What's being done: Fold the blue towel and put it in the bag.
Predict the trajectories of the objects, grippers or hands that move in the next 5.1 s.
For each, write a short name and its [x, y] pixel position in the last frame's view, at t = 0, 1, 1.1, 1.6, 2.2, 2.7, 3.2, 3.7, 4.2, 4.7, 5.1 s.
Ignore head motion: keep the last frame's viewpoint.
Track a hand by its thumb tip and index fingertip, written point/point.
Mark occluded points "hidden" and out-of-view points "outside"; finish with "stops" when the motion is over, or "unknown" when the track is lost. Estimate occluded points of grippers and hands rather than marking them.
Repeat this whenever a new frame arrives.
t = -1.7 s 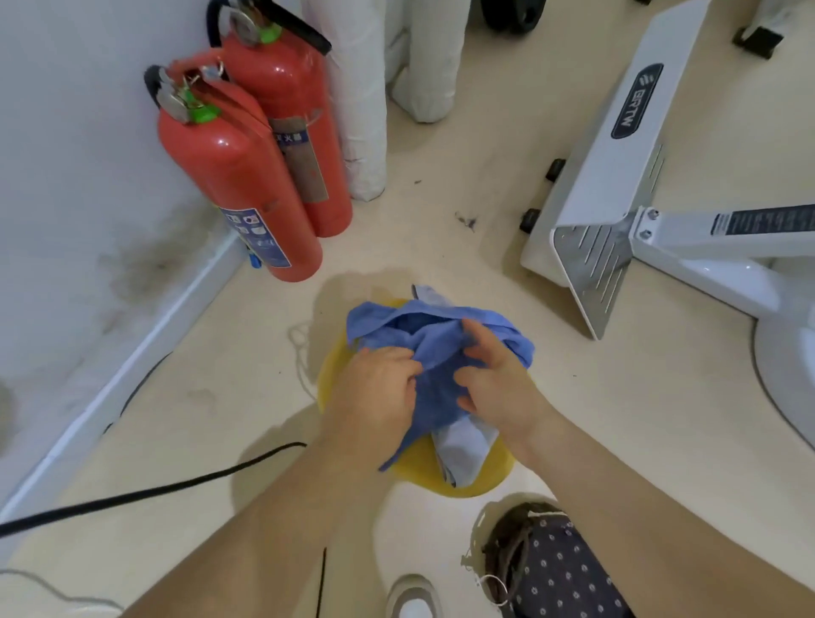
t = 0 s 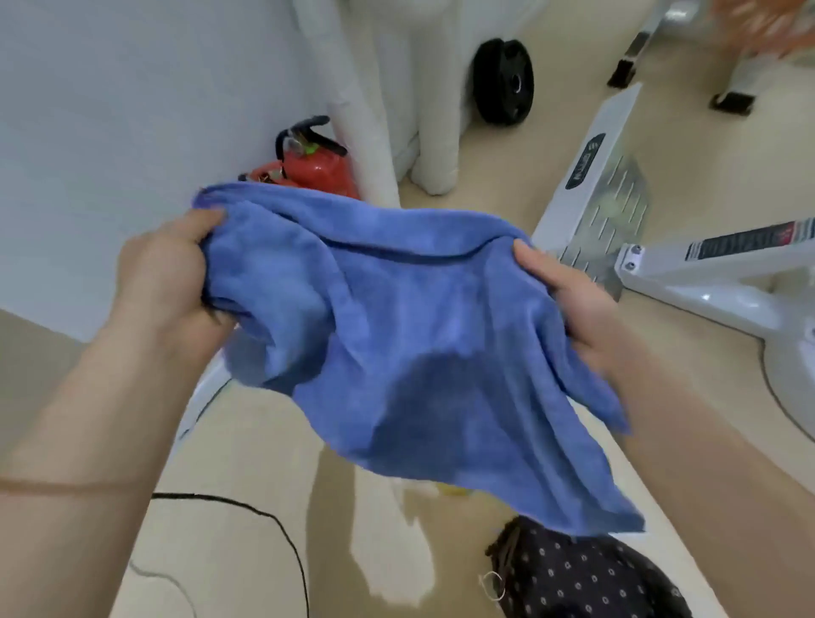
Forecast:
blue towel: [420, 342] [428, 421] [421, 420] [424, 445] [459, 443] [468, 465] [433, 455] [433, 456] [477, 449] [449, 437] [406, 363]
left hand: [224, 205]/[244, 206] [374, 336]/[367, 334] [362, 363]/[365, 359] [405, 377]/[434, 349] [450, 402]/[477, 390] [459, 395]/[482, 394] [444, 374]/[439, 373] [432, 360]/[433, 366] [401, 481]/[388, 469] [346, 404]/[335, 415] [253, 329]/[251, 295]
right hand: [507, 249]/[474, 256] [495, 361]/[492, 359] [497, 361]/[496, 361] [438, 358]/[435, 351] [485, 363]/[476, 349] [461, 390]/[456, 401] [447, 382]/[425, 366] [440, 380]/[413, 378] [580, 318]/[556, 329] [530, 335]/[518, 343] [558, 290]/[539, 286]

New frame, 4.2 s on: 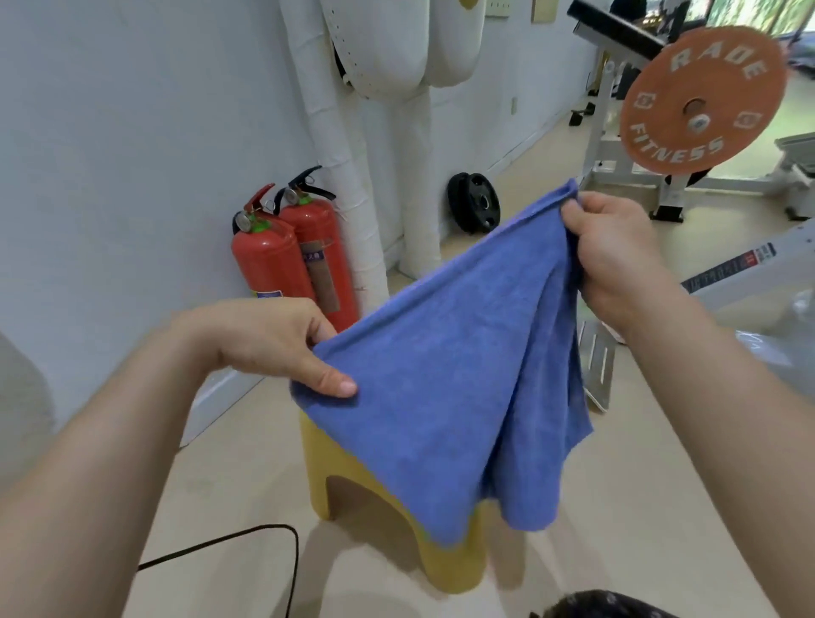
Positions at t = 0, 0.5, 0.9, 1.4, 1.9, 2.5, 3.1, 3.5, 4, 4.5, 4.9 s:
blue towel: [465, 370] [431, 377] [373, 278] [408, 401] [383, 386] [390, 396] [381, 418] [412, 428] [410, 421] [407, 412] [412, 347]
left hand: [362, 396]/[346, 399] [298, 312]/[284, 329] [202, 204]/[209, 169] [264, 451]/[290, 444] [411, 300]/[414, 298] [302, 303]/[324, 297] [277, 358]/[305, 350] [455, 344]/[450, 331] [436, 322]/[432, 326] [437, 312]/[435, 321] [292, 178]/[306, 191]
right hand: [557, 206]/[535, 223] [512, 252]/[501, 267] [522, 125]/[505, 147] [490, 322]/[492, 347] [429, 369]/[441, 339] [464, 358]/[470, 355] [471, 358]/[471, 348] [441, 348]/[438, 335] [444, 343]/[432, 324] [436, 334]/[446, 300] [487, 329]/[475, 337]

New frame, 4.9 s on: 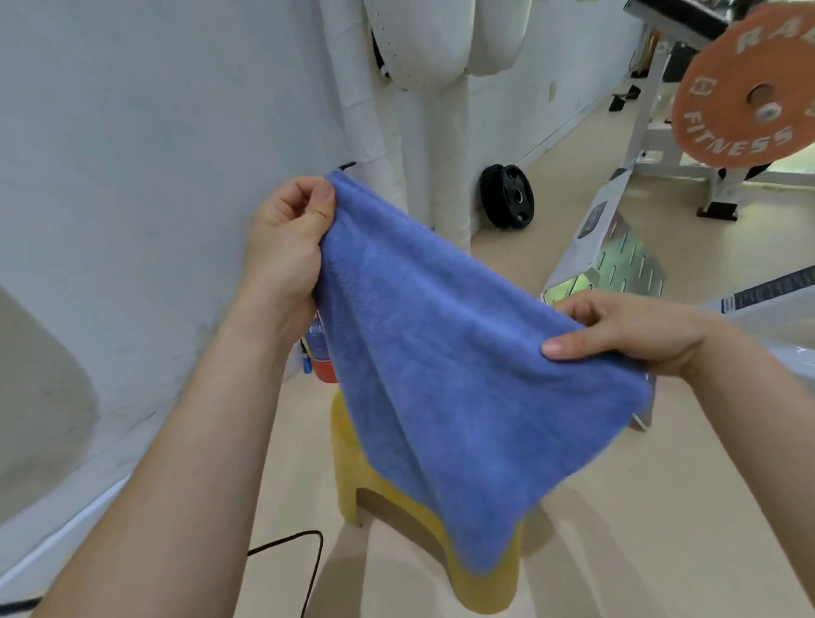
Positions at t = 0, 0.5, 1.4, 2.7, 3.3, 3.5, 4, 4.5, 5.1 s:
blue towel: [458, 376] [423, 157] [436, 415] [468, 391] [516, 468] [537, 471] [491, 424] [388, 417] [461, 374]
left hand: [332, 186]/[348, 201] [221, 102]/[229, 94] [305, 397]/[318, 401] [488, 330]/[474, 315] [490, 354]/[480, 332] [512, 359]/[505, 329] [382, 325]/[400, 296] [388, 369]/[395, 299] [355, 371]/[356, 369]
right hand: [542, 359]/[527, 366] [595, 160]/[606, 147] [546, 384]/[547, 373] [475, 315]/[479, 309] [510, 355]/[510, 342] [521, 360]/[515, 357] [545, 321]/[565, 305] [391, 327]/[398, 341] [549, 311]/[539, 321]

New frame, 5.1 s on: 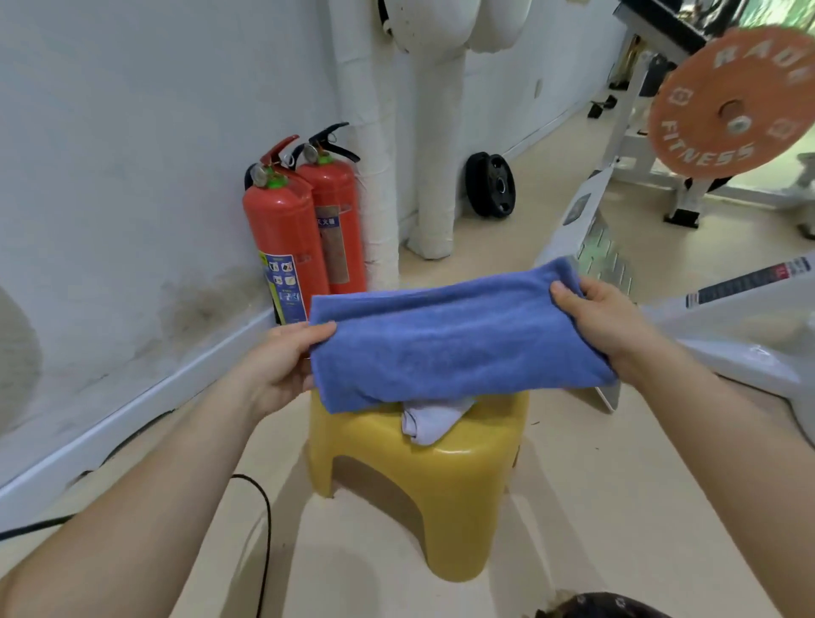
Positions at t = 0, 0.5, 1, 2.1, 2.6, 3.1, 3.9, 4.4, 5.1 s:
blue towel: [456, 342] [457, 357] [449, 357] [509, 392] [410, 363] [387, 372] [426, 415] [422, 366] outside
left hand: [347, 334]/[346, 333] [374, 351]/[382, 339] [386, 323]/[386, 280] [482, 359]/[431, 353] [406, 297]/[393, 294] [385, 302]/[388, 280] [419, 355]/[409, 350] [377, 237]/[406, 279] outside/[774, 445]
right hand: [548, 281]/[537, 292] [549, 309]/[542, 313] [501, 275]/[503, 270] [473, 326]/[479, 275] [435, 358]/[421, 320] [455, 263]/[403, 296] [399, 327]/[405, 324] [464, 356]/[455, 344] outside/[801, 543]

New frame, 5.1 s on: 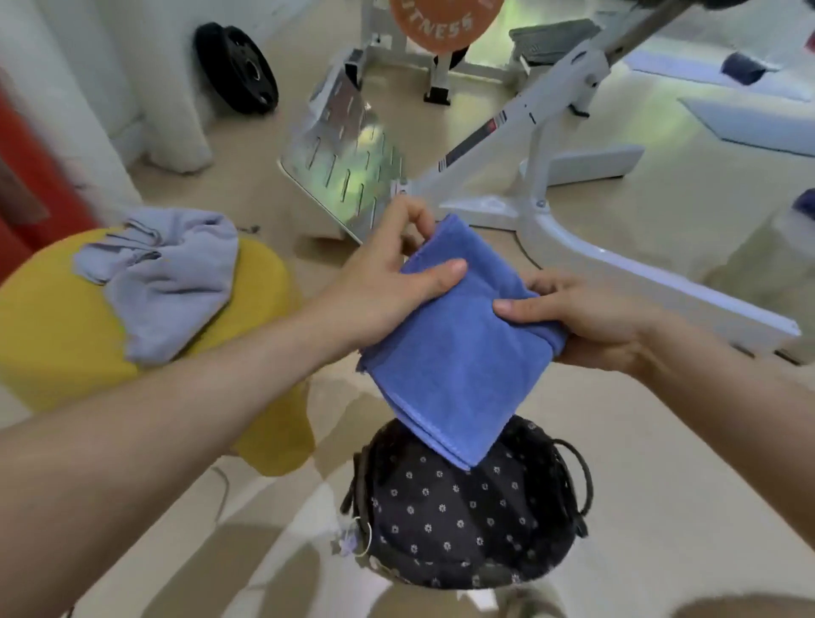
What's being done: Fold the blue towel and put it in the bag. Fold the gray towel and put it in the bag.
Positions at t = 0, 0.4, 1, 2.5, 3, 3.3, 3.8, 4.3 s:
blue towel: [461, 344] [482, 458] [450, 473] [413, 508] stops
gray towel: [166, 274] [166, 274] [166, 274] [166, 274] [144, 265] [144, 259] [128, 262] [257, 201]
left hand: [466, 265]/[436, 241] [434, 444]/[430, 421] [404, 498]/[413, 477] [411, 468]/[415, 470] [132, 316]/[125, 316] [174, 334]/[152, 314] [114, 255]/[102, 222] [169, 171]/[156, 79]
right hand: [488, 320]/[469, 311] [467, 444]/[470, 421] [460, 494]/[456, 460] [428, 473]/[416, 447] [196, 291]/[179, 259] [155, 346]/[159, 294] [170, 238]/[123, 242] [172, 65]/[127, 18]

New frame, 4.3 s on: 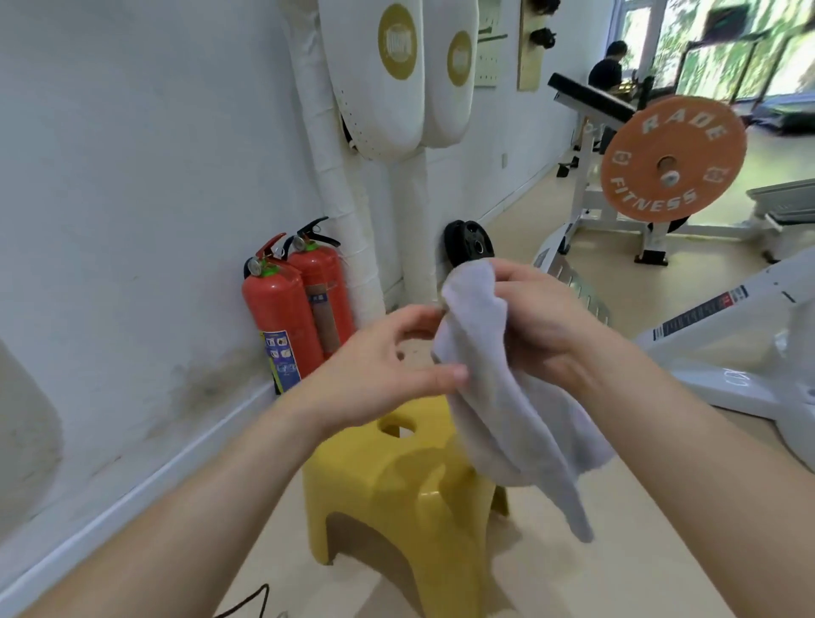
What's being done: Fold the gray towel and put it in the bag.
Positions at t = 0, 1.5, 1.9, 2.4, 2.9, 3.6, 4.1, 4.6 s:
gray towel: [509, 401] [397, 347] [406, 445] [407, 449] [425, 465] [432, 460] stops
left hand: [461, 376]/[462, 321] [331, 369]/[309, 362] [289, 517]/[294, 504] [254, 434]/[281, 410] [393, 404]/[395, 360] [408, 393]/[411, 357] [404, 371]/[421, 355] [405, 371]/[422, 342]
right hand: [469, 308]/[461, 299] [489, 404]/[506, 396] [568, 524]/[565, 526] [604, 454]/[593, 450] [437, 406]/[415, 392] [415, 380]/[401, 359] [401, 376]/[412, 367] [397, 366]/[405, 352]

